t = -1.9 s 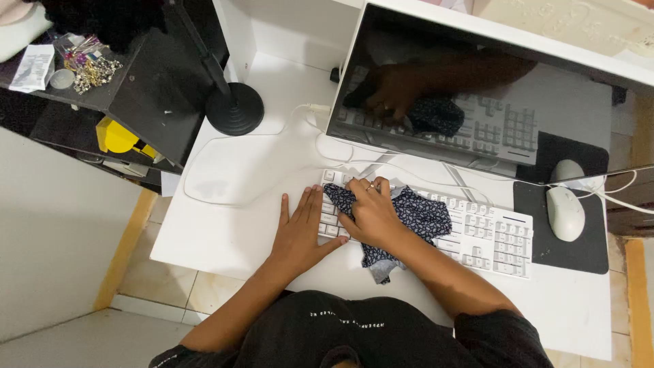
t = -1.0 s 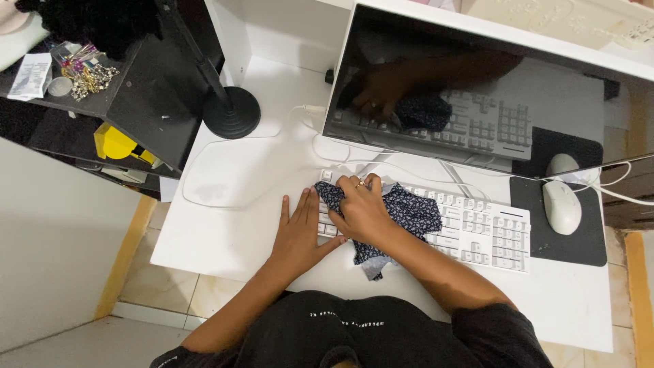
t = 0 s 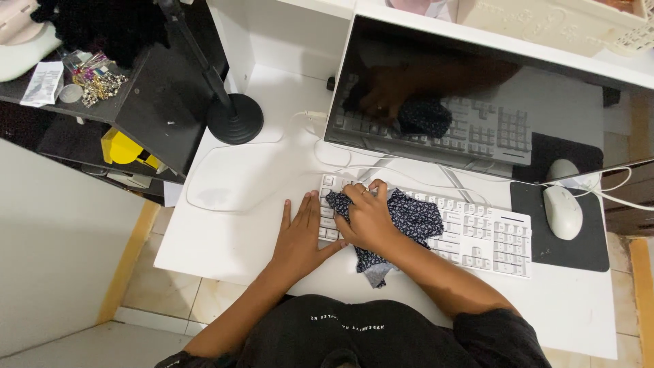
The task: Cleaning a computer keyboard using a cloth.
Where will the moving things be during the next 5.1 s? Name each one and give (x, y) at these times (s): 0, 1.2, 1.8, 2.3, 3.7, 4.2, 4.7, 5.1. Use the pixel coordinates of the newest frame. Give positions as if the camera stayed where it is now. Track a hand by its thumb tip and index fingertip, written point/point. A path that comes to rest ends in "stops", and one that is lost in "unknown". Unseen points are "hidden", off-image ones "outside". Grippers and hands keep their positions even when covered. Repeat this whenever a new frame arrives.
right hand: (339, 217)/(353, 216) (331, 215)/(342, 208) (336, 213)/(351, 214) (336, 222)/(349, 221) (335, 229)/(348, 224) stops

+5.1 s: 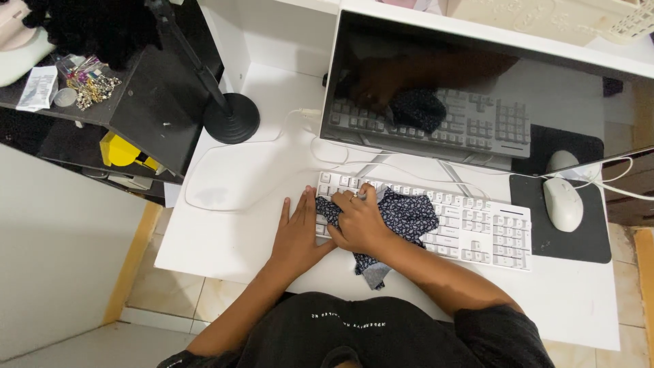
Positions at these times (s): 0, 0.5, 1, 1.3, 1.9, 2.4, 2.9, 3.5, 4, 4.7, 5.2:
left hand: (339, 242)/(308, 190) (341, 242)/(310, 192) (342, 242)/(309, 193) (342, 239)/(309, 191) (339, 239)/(311, 193) (339, 240)/(308, 191) (340, 239)/(308, 190) (341, 239)/(308, 190) (340, 237)/(307, 189) (340, 237)/(309, 188) (339, 229)/(313, 186)
right hand: (330, 227)/(344, 222) (332, 224)/(346, 220) (339, 224)/(351, 219) (340, 223)/(350, 218) (337, 226)/(351, 224) (331, 226)/(344, 224) (339, 221)/(351, 219) stops

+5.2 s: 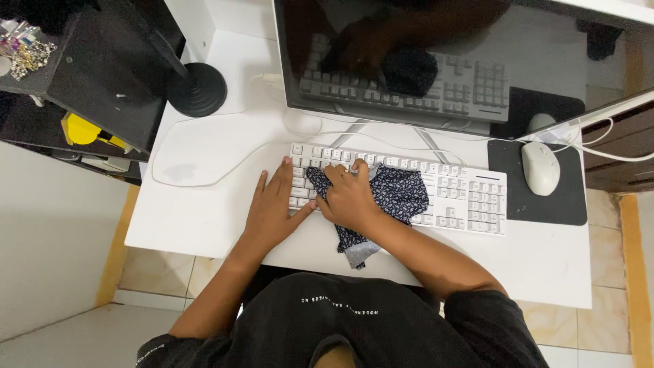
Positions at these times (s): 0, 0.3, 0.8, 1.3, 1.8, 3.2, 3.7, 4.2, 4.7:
dark blue floral cloth: (374, 203) (374, 203) (376, 205) (379, 208) (383, 203) (387, 204) stops
left hand: (315, 205)/(286, 160) (315, 205)/(289, 161) (303, 168)/(296, 140) (322, 159)/(325, 149) (320, 166)/(328, 151) stops
right hand: (318, 200)/(334, 198) (320, 199)/(335, 196) (322, 199)/(333, 196) (326, 204)/(341, 201) (330, 206)/(346, 205) (335, 203)/(351, 201) (334, 204)/(349, 201) (336, 200)/(352, 199) (341, 200)/(357, 199)

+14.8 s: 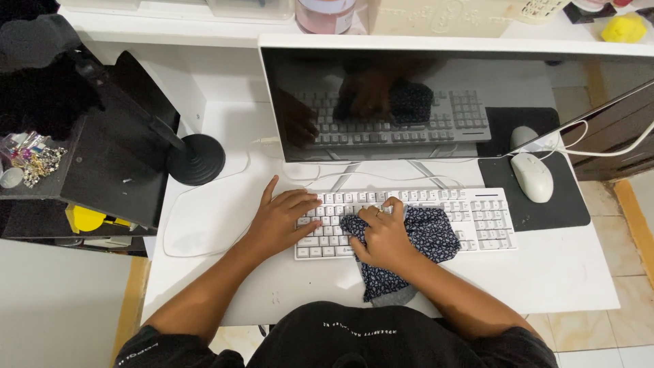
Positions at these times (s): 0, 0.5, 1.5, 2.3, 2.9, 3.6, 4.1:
left hand: (318, 226)/(318, 204) (319, 226)/(319, 205) (318, 227)/(319, 207) (318, 227)/(318, 208) (328, 261)/(336, 232) stops
right hand: (356, 240)/(371, 238) (356, 240)/(371, 238) (362, 242)/(379, 239) (362, 240)/(380, 239) (362, 240)/(378, 238) (368, 240)/(384, 239) (373, 245)/(392, 242)

